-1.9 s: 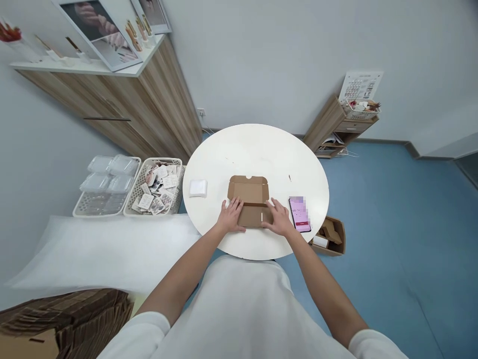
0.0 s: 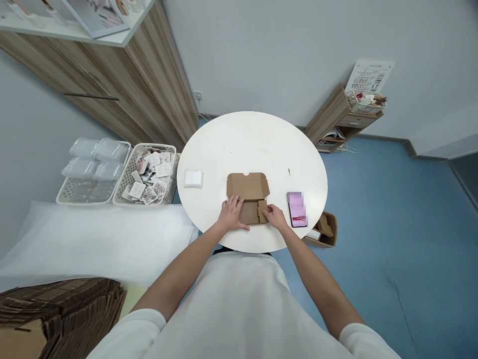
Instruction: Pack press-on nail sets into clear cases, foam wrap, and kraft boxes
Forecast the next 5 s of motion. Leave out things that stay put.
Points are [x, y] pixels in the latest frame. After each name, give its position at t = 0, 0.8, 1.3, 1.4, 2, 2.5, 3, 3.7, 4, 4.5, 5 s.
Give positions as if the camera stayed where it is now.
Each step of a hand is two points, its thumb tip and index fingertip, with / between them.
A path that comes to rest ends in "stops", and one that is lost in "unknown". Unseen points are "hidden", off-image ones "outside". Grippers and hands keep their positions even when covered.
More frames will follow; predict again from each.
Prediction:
brown kraft mailer box: [249, 201] [250, 199] [255, 193] [256, 192] stops
white foam-wrapped packet: [193, 178] [193, 178] [193, 178] [193, 178] [193, 178] [193, 178] [194, 179] [233, 193] [258, 197] [258, 201] [257, 202]
left hand: [249, 226]/[245, 199] [234, 217]/[234, 210] [237, 212]/[238, 205] [238, 210]/[239, 203] [221, 212]/[215, 206] [186, 182]/[179, 181] [188, 182]/[188, 180] [226, 198]/[225, 190] [248, 201]/[247, 193] [248, 209]/[248, 202] [249, 212]/[249, 202]
right hand: [265, 212]/[265, 209] [265, 212]/[266, 207] [270, 213]/[269, 206] [270, 211]/[270, 204] [270, 209]/[273, 196] [204, 185]/[209, 182] [202, 181]/[203, 180] [241, 198]/[242, 194] [264, 204]/[265, 195] [264, 207]/[260, 204] [260, 210]/[256, 207]

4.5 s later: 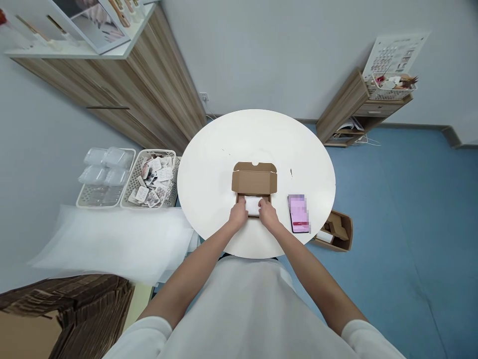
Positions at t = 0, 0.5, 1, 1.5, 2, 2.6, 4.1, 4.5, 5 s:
brown kraft mailer box: [254, 191] [254, 191] [254, 191] [252, 190] [249, 204] [250, 208] [255, 214] [253, 205] [252, 201]
left hand: [245, 212]/[246, 204] [245, 216]/[245, 206] [231, 178]/[233, 181] [235, 190]/[238, 178] [224, 195]/[234, 190] [235, 211]/[230, 202] [234, 211]/[239, 216] [238, 211]/[239, 206] [236, 204]/[237, 202]
right hand: [262, 211]/[258, 207] [257, 214]/[254, 210] [285, 175]/[279, 181] [271, 191]/[268, 177] [271, 209]/[267, 195] [264, 213]/[267, 207] [272, 214]/[269, 208] [273, 201]/[271, 197] [273, 196]/[269, 195]

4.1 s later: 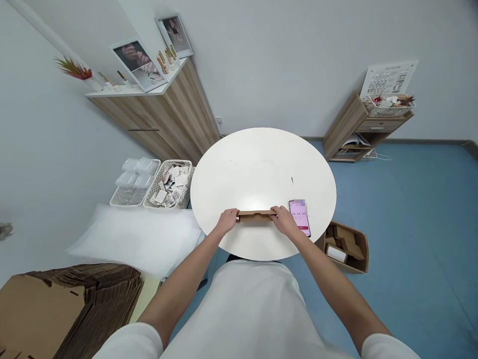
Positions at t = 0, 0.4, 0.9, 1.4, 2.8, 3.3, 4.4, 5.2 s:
brown kraft mailer box: [256, 216] [257, 208] [258, 206] [258, 207] [262, 215] [263, 221] [265, 233] [335, 255]
left hand: [237, 211]/[241, 216] [240, 211]/[241, 208] [239, 205]/[240, 204] [238, 201]/[241, 194] [238, 213]/[241, 205] [238, 227]/[238, 221] [240, 224]/[239, 219] [377, 259]/[369, 235]
right hand: [272, 215]/[269, 211] [272, 203]/[271, 200] [271, 198]/[269, 198] [272, 195]/[272, 202] [272, 214]/[273, 207] [265, 227]/[268, 224] [267, 232]/[270, 226] [401, 278]/[413, 275]

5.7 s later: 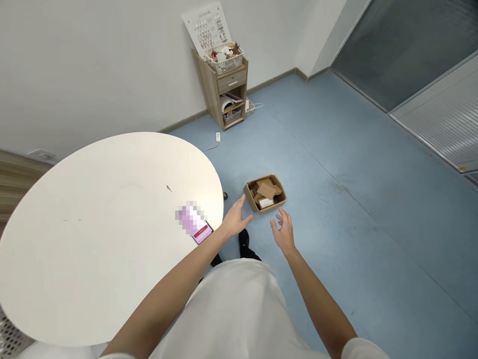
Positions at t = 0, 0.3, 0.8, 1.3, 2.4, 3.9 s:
left hand: [252, 217]/[245, 196] [198, 263]/[199, 248] [142, 315]/[148, 299] [93, 350]/[96, 332] outside outside
right hand: [273, 221]/[278, 208] [230, 239]/[230, 226] [190, 246]/[192, 233] [141, 274]/[133, 266] outside outside

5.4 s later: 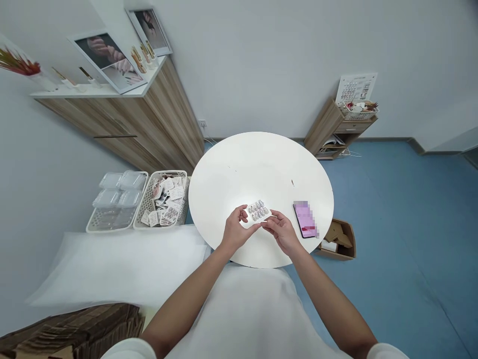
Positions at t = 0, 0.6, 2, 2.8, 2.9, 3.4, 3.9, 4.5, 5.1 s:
press-on nail card: [258, 211] [262, 219] [267, 220] [248, 219] [241, 217] [210, 208] [207, 206] stops
left hand: [259, 226]/[248, 207] [250, 208]/[253, 206] [260, 231]/[258, 208] [243, 230]/[243, 210] [236, 227]/[235, 208] [203, 216]/[205, 202] [202, 214]/[202, 201] [200, 215]/[198, 203] [202, 216]/[199, 203]
right hand: [270, 221]/[269, 213] [266, 210]/[262, 209] [276, 232]/[273, 210] [258, 228]/[254, 209] [251, 226]/[247, 207] [218, 215]/[215, 200] [214, 212]/[211, 200] [212, 212]/[217, 199] [212, 213]/[217, 199]

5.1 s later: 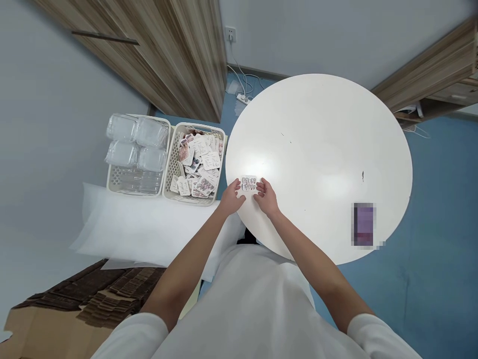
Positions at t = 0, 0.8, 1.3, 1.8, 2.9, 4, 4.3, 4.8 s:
clear plastic case: hidden hidden hidden [148, 161] [340, 245] [349, 254] [359, 260] [368, 267]
left hand: [243, 196]/[239, 178] [230, 251]/[221, 232] [136, 192]/[145, 184] [120, 175]/[144, 164] [329, 251]/[317, 235] [344, 259]/[330, 227] [349, 285]/[347, 235] [365, 289]/[363, 243]
right hand: [255, 196]/[262, 178] [258, 215]/[259, 195] [169, 177]/[166, 162] [162, 159]/[167, 148] [361, 255]/[354, 242] [355, 276]/[360, 260] [362, 279]/[372, 265] [371, 287]/[380, 272]

